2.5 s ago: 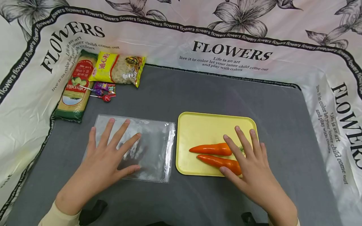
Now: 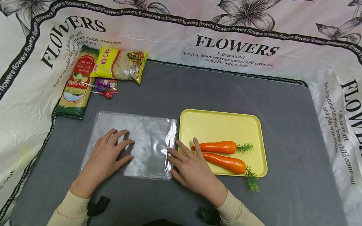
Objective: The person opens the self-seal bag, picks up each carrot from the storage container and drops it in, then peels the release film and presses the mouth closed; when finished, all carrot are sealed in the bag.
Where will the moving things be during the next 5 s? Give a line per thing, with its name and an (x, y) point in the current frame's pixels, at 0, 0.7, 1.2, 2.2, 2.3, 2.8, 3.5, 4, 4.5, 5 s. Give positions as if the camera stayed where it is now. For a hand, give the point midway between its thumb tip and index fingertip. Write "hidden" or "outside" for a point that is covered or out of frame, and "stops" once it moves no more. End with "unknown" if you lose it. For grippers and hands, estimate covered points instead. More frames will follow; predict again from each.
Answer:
orange carrot with green top: (218, 148) (218, 148) (218, 148) (218, 148) (218, 148) (217, 146) (218, 143) (206, 143) (179, 150) (161, 154)
right hand: (172, 163) (172, 163) (176, 161) (235, 148) (234, 148) (232, 147) (233, 146) (222, 145) (193, 149) (176, 151)

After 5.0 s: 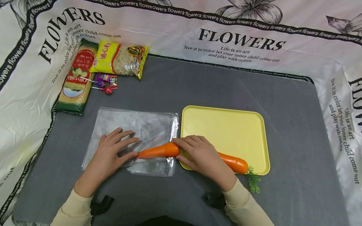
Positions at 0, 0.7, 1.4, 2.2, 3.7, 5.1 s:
orange carrot with green top: (162, 151) (160, 153) (144, 155) (140, 157) stops
orange carrot with green top: (231, 163) (231, 163) (231, 163) (231, 163) (208, 148) (154, 139)
right hand: (178, 148) (195, 148) (178, 152) (198, 150) (223, 151) (189, 145)

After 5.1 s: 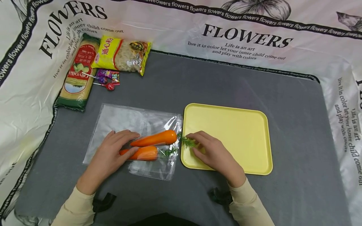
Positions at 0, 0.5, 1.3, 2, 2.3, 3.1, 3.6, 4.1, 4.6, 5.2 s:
clear self-seal bag: (136, 142) (133, 144) (129, 147) (130, 147) (130, 147) (145, 129) (143, 132) (151, 136) (176, 137) (176, 128)
orange carrot with green top: (143, 154) (140, 157) (136, 160) (132, 159) (134, 158) (153, 134) (148, 145) (156, 155) (178, 164) (175, 144)
orange carrot with green top: (158, 139) (143, 143) (139, 147) (141, 150) (146, 148) (158, 136) (145, 138) (155, 148) (167, 170) hidden
left hand: (143, 143) (142, 143) (143, 145) (161, 130) (162, 131) (145, 126) (145, 115) (156, 112) (162, 128) (146, 114)
right hand: (192, 143) (176, 143) (170, 148) (206, 149) (212, 150) (191, 142) (180, 137) (187, 144) (206, 143) (214, 144)

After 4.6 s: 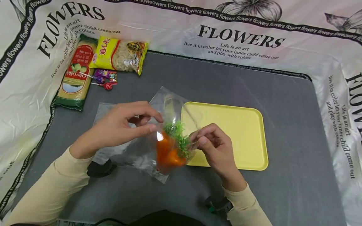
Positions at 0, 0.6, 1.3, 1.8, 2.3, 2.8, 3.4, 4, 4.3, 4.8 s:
clear self-seal bag: (173, 133) (173, 123) (186, 137) (181, 142) (179, 141) (178, 143) (176, 144) (175, 147) stops
orange carrot with green top: (175, 159) (172, 139) (195, 161) (195, 159) (191, 159) (192, 161) (188, 155) (188, 156) (187, 157) (189, 162)
orange carrot with green top: (163, 149) (161, 136) (180, 157) (182, 163) (178, 165) (178, 164) (178, 165) (178, 167) stops
thin clear release film strip: hidden hidden hidden hidden hidden hidden hidden hidden (178, 110) (187, 106)
left hand: (159, 124) (144, 110) (155, 120) (164, 111) (159, 105) (163, 109) (167, 116) (169, 120) (169, 121) (157, 114)
right hand: (202, 139) (209, 139) (215, 125) (213, 115) (218, 105) (165, 116) (165, 112) (173, 116) (173, 115) (211, 96)

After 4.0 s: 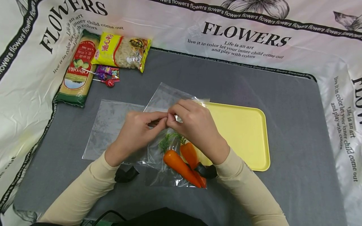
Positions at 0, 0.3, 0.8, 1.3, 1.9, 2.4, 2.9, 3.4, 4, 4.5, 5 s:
orange carrot with green top: (180, 166) (179, 166) (179, 168) (177, 166) (175, 166) (174, 165) stops
thin clear release film strip: hidden (183, 109) (192, 105) (262, 107) (232, 125) (241, 123) stops
left hand: (172, 119) (171, 119) (159, 112) (150, 108) (146, 108) (145, 109) (148, 113) stops
right hand: (175, 114) (176, 114) (215, 95) (291, 110) (251, 131) (277, 141) (220, 115) (201, 110) (208, 113) stops

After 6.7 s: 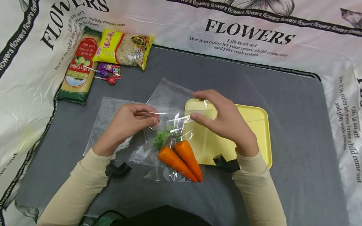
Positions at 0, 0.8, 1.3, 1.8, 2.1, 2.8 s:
clear self-seal bag: (174, 143) (172, 144) (170, 142) (169, 136) (169, 132) (154, 124)
orange carrot with green top: (188, 158) (188, 160) (186, 157) (183, 152) (183, 151) (164, 141)
orange carrot with green top: (175, 162) (174, 164) (172, 160) (170, 152) (170, 148) (151, 145)
left hand: (161, 117) (164, 116) (155, 116) (153, 112) (156, 130) (127, 144)
right hand: (194, 107) (184, 119) (189, 119) (195, 115) (200, 113) (179, 98)

